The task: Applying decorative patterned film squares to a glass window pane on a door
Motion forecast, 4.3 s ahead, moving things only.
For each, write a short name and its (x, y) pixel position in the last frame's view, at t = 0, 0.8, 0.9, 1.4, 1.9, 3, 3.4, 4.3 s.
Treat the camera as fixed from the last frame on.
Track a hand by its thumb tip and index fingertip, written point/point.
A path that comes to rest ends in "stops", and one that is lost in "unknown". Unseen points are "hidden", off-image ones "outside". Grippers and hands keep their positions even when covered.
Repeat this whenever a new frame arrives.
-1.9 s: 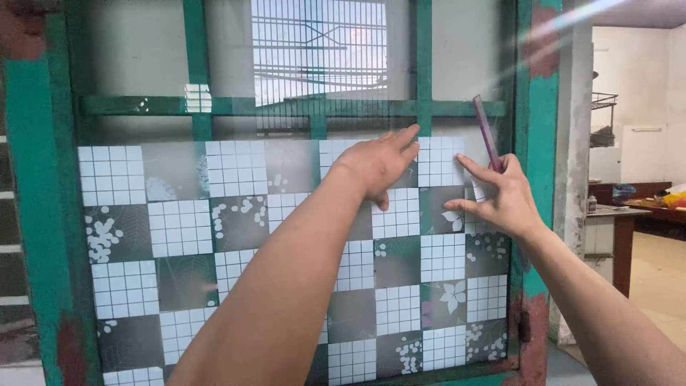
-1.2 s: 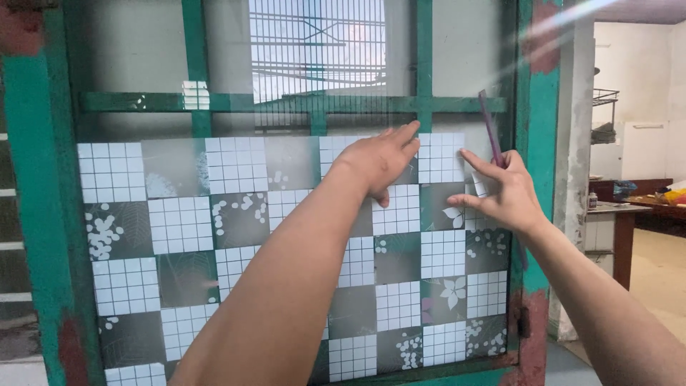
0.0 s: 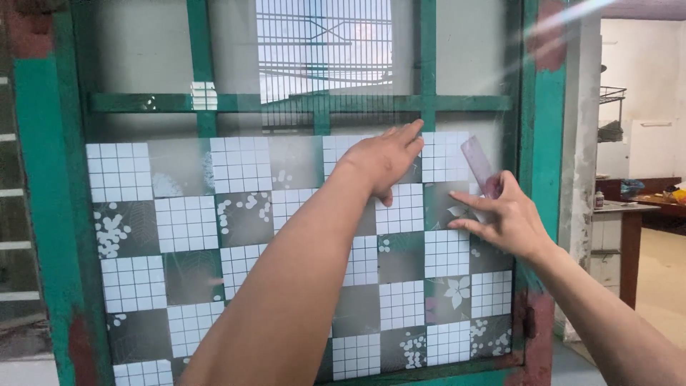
translucent purple plastic ruler: (502, 212) (502, 239) (502, 239) (503, 240) (503, 242) (504, 231) (504, 230) (500, 207)
left hand: (382, 206)/(417, 142) (381, 204)/(416, 142) (381, 204)/(416, 142) (382, 206)/(417, 140) (381, 205)/(417, 140) (426, 206)/(439, 154) (421, 209)/(438, 154) (407, 201)/(435, 148)
right hand: (455, 225)/(454, 194) (452, 247)/(455, 208) (452, 246)/(455, 209) (453, 246)/(455, 209) (452, 247)/(454, 208) (456, 221)/(458, 193) (457, 221)/(461, 193) (457, 175)/(471, 149)

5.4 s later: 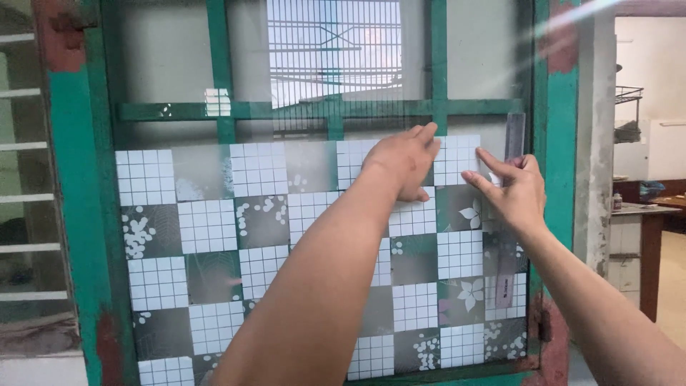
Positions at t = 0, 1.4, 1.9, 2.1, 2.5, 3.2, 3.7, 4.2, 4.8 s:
translucent purple plastic ruler: (510, 211) (510, 212) (511, 212) (512, 211) (510, 213) (508, 216) (421, 155) (356, 168) (369, 191)
left hand: (427, 200)/(438, 147) (438, 198)/(449, 147) (434, 200)/(450, 149) (429, 205)/(440, 162) (426, 211)/(440, 168) (437, 179)/(435, 127) (392, 96)/(402, 100) (453, 124)/(418, 113) (453, 161)/(435, 167)
right hand: (465, 180)/(480, 152) (466, 179)/(480, 152) (466, 178)/(482, 150) (468, 178)/(483, 151) (467, 179)/(480, 152) (458, 182)/(472, 156) (440, 236)/(422, 200) (483, 167)/(501, 124) (473, 169)/(500, 129)

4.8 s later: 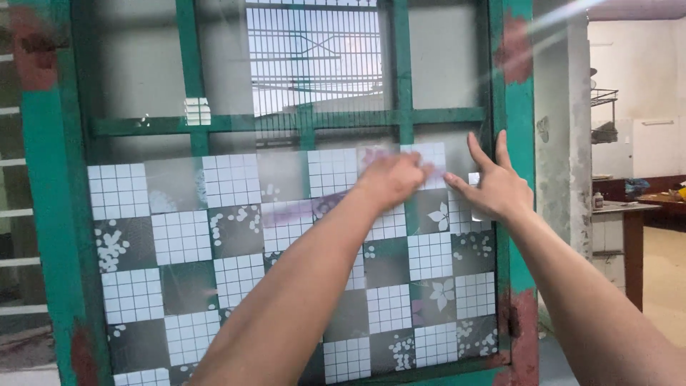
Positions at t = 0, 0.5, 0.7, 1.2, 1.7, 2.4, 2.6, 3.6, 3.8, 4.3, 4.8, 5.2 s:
translucent purple plastic ruler: (352, 198) (355, 184) (365, 186) (349, 193) (355, 196) (360, 194) (359, 189) (364, 196) (360, 177) (283, 208) (240, 232) (242, 234)
left hand: (426, 169)/(412, 174) (424, 136)/(422, 134) (422, 140)/(417, 142) (421, 143)/(407, 158) (416, 183)/(413, 185) (418, 167)/(411, 176) (418, 179)/(413, 183) (432, 145)/(419, 152) (399, 130)/(401, 120) (352, 166)/(361, 154) (312, 205)/(317, 200) (314, 200)/(317, 191)
right hand: (445, 176)/(469, 138) (445, 186)/(472, 139) (445, 186)/(473, 138) (447, 180)/(470, 139) (444, 178)/(469, 138) (446, 182)/(470, 143) (446, 184)/(471, 144) (447, 184)/(474, 144) (448, 185)/(473, 143) (437, 232)/(427, 196) (411, 250)/(414, 213) (401, 254)/(398, 209)

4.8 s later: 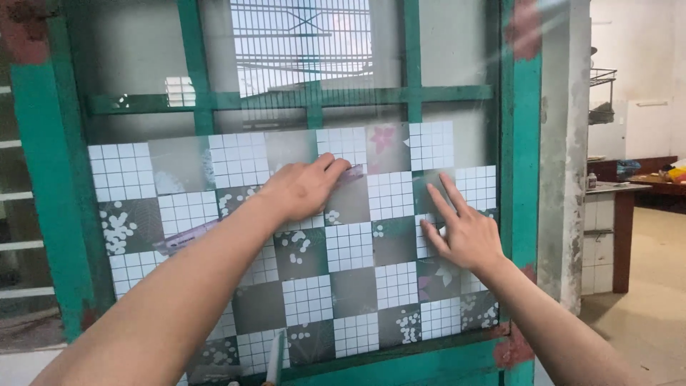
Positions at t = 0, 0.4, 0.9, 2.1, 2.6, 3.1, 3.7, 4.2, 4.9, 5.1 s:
translucent purple plastic ruler: (266, 207) (267, 209) (288, 227) (292, 227) (295, 223) (296, 223) (346, 225) (354, 211) stops
left hand: (334, 181)/(337, 177) (335, 177)/(336, 168) (336, 175)/(334, 165) (338, 172)/(335, 163) (338, 170)/(335, 162) (337, 172)/(335, 162) (416, 196)/(418, 185) (418, 177)/(422, 180) (428, 191)/(428, 193) (422, 186)/(426, 187)
right hand: (425, 224)/(428, 189) (416, 227)/(413, 185) (422, 230)/(421, 192) (470, 212)/(462, 194) (452, 202)/(450, 182) (439, 231)/(427, 209) (437, 232)/(428, 209) (436, 234)/(428, 209) (433, 232)/(439, 217) (434, 233)/(441, 220)

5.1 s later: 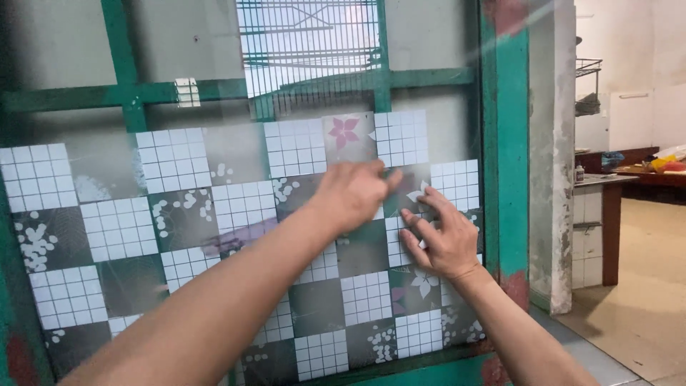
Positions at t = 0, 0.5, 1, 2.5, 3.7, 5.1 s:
translucent purple plastic ruler: (316, 216) (307, 221) (309, 211) (310, 208) (295, 206) (300, 208)
left hand: (385, 183)/(391, 184) (386, 205)/(388, 209) (383, 190)/(388, 196) (388, 194)/(390, 203) (374, 195)/(387, 198) (369, 184)/(382, 181)
right hand: (403, 234)/(410, 219) (403, 236)/(419, 215) (404, 236)/(421, 214) (400, 231)/(424, 208) (397, 231)/(419, 207) (405, 227)/(420, 198)

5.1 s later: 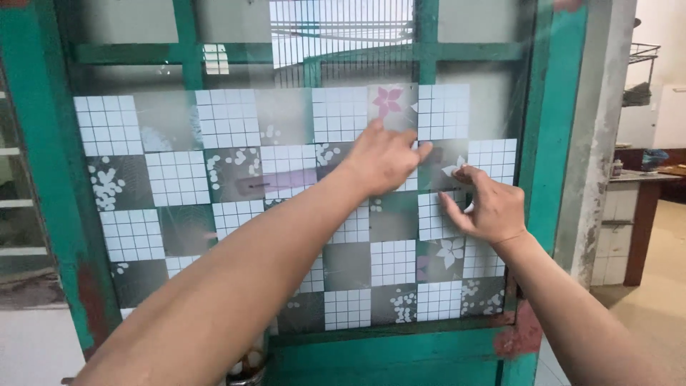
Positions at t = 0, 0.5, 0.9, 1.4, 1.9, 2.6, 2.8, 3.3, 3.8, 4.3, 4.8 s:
translucent purple plastic ruler: (341, 172) (343, 179) (292, 174) (277, 200) (284, 201) (283, 201) (283, 201) (285, 204) (284, 207) (287, 207) (385, 332)
left hand: (412, 152)/(424, 151) (415, 165)/(424, 162) (363, 152)/(382, 143) (344, 166)/(351, 152) (347, 166)/(354, 153) (349, 166)/(356, 154) (349, 166)/(356, 154) (348, 167)/(354, 155) (344, 166)/(351, 155) (342, 166)/(351, 156) (409, 383)/(380, 315)
right hand: (443, 199)/(461, 170) (442, 198)/(462, 169) (440, 204)/(450, 178) (448, 211)/(455, 188) (455, 259)/(446, 247) (459, 258)/(448, 248) (459, 259)/(448, 247) (405, 267)/(395, 253) (360, 257)/(349, 243) (347, 267)/(345, 244) (405, 264)/(381, 302)

